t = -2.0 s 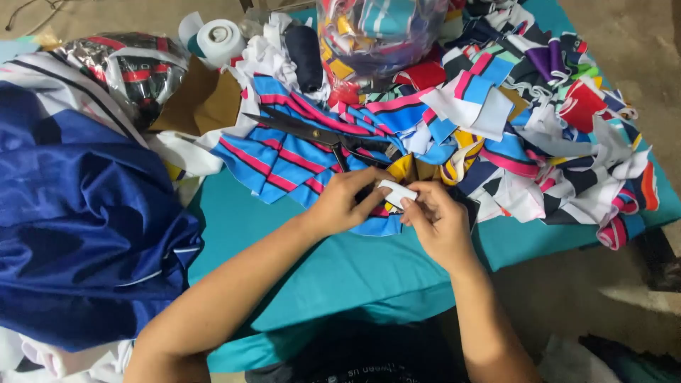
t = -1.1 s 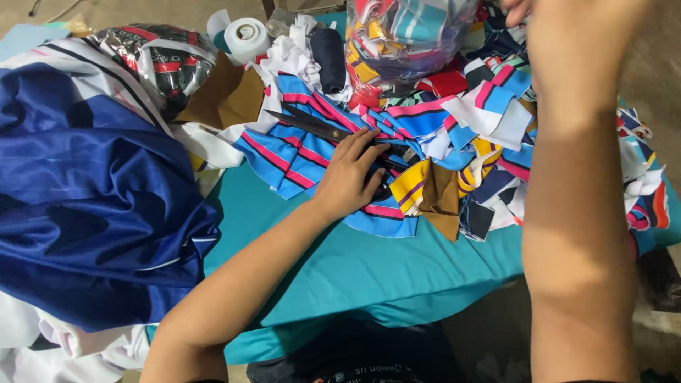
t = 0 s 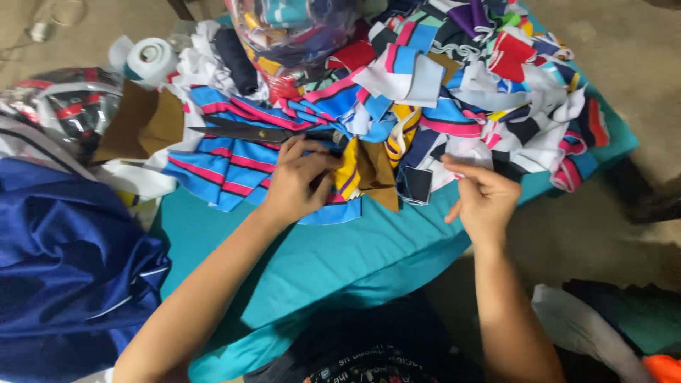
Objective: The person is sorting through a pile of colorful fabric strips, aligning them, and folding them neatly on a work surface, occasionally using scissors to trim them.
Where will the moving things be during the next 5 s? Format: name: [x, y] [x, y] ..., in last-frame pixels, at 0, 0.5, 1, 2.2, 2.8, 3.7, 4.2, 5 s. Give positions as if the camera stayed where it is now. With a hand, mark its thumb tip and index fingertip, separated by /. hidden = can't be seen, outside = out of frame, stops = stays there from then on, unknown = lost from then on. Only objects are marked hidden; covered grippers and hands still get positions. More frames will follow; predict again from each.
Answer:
blue and pink striped strip with white ends: [335, 97] [330, 96] [329, 126] [273, 163] [284, 166] [237, 193] [238, 194] [240, 184]
left hand: [330, 170]/[341, 167] [391, 107]/[396, 95] [283, 140]/[284, 144] [194, 189]/[219, 185] [251, 188]/[259, 190] [215, 180]/[222, 173] [213, 180]/[220, 172] [214, 176]/[219, 155]
right hand: [463, 187]/[444, 160] [441, 165]/[436, 160] [439, 166]/[436, 164] [219, 218]/[209, 218] [227, 240]/[228, 233] [235, 178]/[235, 177] [240, 177]/[238, 177] [243, 192]/[254, 193]

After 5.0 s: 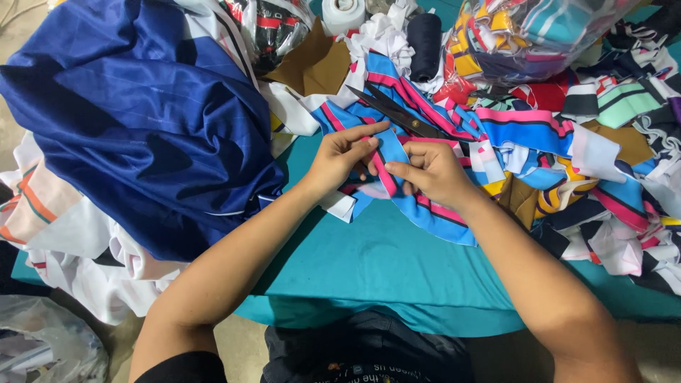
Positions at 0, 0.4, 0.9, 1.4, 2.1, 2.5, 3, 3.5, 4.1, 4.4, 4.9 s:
blue and pink striped strip with white ends: [389, 160] [389, 167] [418, 160] [388, 157] [349, 144] [371, 76] [391, 97] [414, 97] [375, 118] [382, 113] [335, 131]
left hand: [373, 142]/[386, 125] [375, 137]/[385, 131] [406, 190]/[392, 191] [387, 170]/[390, 145] [380, 171]/[376, 162] [389, 222]/[411, 217] [368, 147]/[354, 149] [414, 212]/[403, 217] [394, 173]/[373, 172] [396, 167]/[371, 185] [285, 87]/[305, 107]
right hand: [388, 168]/[394, 174] [388, 169]/[393, 179] [431, 142]/[422, 133] [394, 138]/[376, 118] [346, 130]/[339, 111] [372, 1]/outside [384, 86]/[372, 91] [407, 70]/[378, 35] [372, 122]/[347, 85] [382, 110]/[361, 67] [365, 165]/[358, 136]

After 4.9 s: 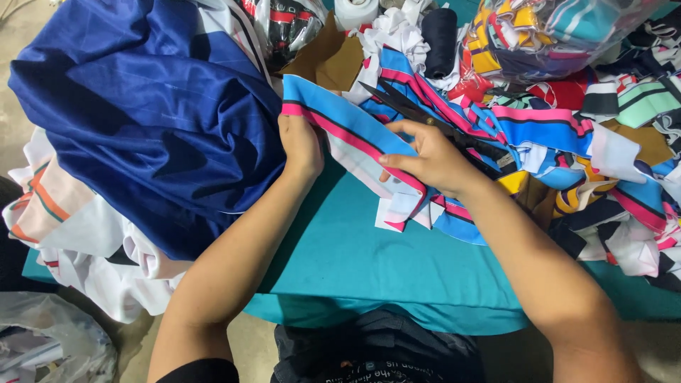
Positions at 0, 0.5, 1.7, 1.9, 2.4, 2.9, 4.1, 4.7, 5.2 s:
blue and pink striped strip with white ends: [349, 130] [343, 143] [419, 189] [403, 182] [411, 183] [403, 180] [396, 194] [398, 211] [399, 201]
left hand: [297, 85]/[318, 105] [293, 88]/[342, 95] [420, 188]/[428, 159] [381, 164]/[397, 160] [406, 186]/[408, 181] [399, 171]/[405, 169] [393, 198]/[388, 181] [403, 197]/[392, 194] [396, 174]/[396, 185]
right hand: [380, 165]/[373, 135] [373, 173]/[375, 178] [424, 177]/[419, 180] [425, 183]/[422, 183] [420, 183]/[419, 184] [415, 177]/[415, 173] [484, 193]/[495, 172] [543, 192]/[532, 200] [467, 136]/[486, 93]

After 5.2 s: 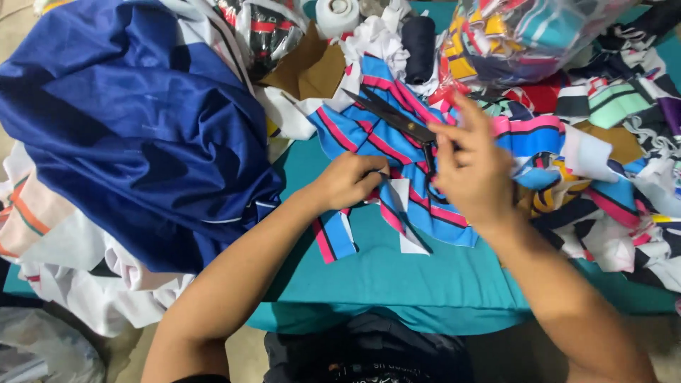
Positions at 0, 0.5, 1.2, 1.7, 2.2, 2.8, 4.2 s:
blue and pink striped strip with white ends: [381, 202] [385, 192] [383, 199] [382, 184] [387, 171] stops
left hand: [377, 176]/[377, 186] [388, 174]/[393, 174] [393, 184]/[396, 179] [384, 163]/[390, 164] [379, 157]/[382, 167] [382, 154]/[385, 157] [384, 159]/[387, 162]
right hand: [441, 138]/[455, 96] [394, 171]/[388, 149] [386, 173]/[384, 161] [384, 188]/[383, 169] [392, 167]/[390, 161] [395, 168]/[395, 156] [400, 170]/[394, 157]

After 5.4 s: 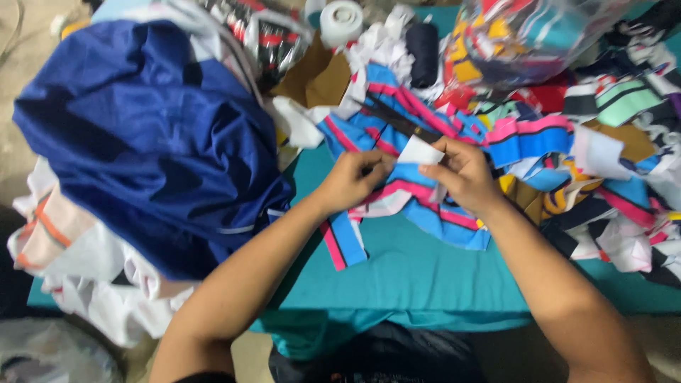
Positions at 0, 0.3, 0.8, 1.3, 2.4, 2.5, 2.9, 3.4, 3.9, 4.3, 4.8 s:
blue and pink striped strip with white ends: [399, 183] [403, 186] [395, 190] [386, 188] [391, 195] [389, 197] [391, 200] stops
left hand: [388, 168]/[396, 170] [388, 183]/[411, 154] [383, 166]/[399, 158] [392, 169]/[403, 156] [400, 167]/[398, 158] [399, 170]/[399, 163] [398, 170]/[395, 175] [411, 180]/[409, 174] [410, 175]/[414, 166] [405, 176]/[406, 170] [407, 178]/[403, 167]
right hand: [420, 169]/[425, 164] [413, 174]/[420, 144] [427, 158]/[433, 150] [423, 158]/[416, 150] [412, 168]/[407, 163] [410, 170]/[406, 165] [420, 158]/[414, 157] [416, 164]/[413, 161] [416, 167]/[414, 164] [413, 178]/[410, 172] [411, 176]/[409, 176]

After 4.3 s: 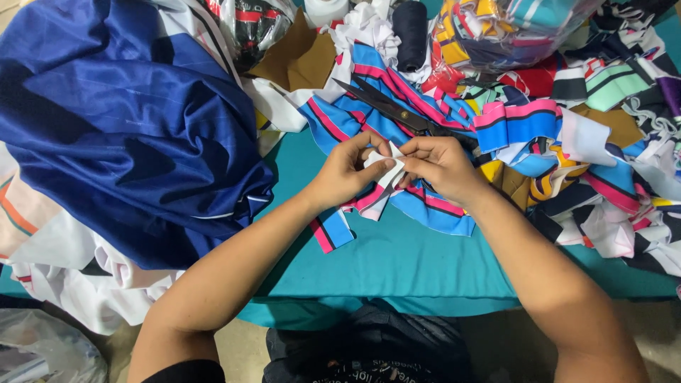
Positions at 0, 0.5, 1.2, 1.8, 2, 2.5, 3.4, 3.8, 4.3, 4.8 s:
blue and pink striped strip with white ends: [375, 191] [373, 190] [382, 169] [418, 142] [401, 135] [394, 144] [412, 142] [421, 138] [416, 138] [418, 152]
left hand: [390, 162]/[391, 155] [392, 163]/[388, 152] [385, 159]/[386, 138] [342, 173]/[333, 174] [300, 162]/[291, 166] [312, 154]/[309, 157] [307, 181]/[305, 183] [306, 178]/[303, 183] [310, 180]/[305, 169] [307, 177]/[314, 161]
right hand: [399, 163]/[396, 158] [397, 162]/[395, 162] [424, 134]/[417, 138] [550, 78]/[534, 98] [534, 78]/[519, 89] [507, 91]/[508, 86] [543, 89]/[555, 80] [553, 79]/[547, 87] [543, 80]/[539, 82] [536, 91]/[525, 86]

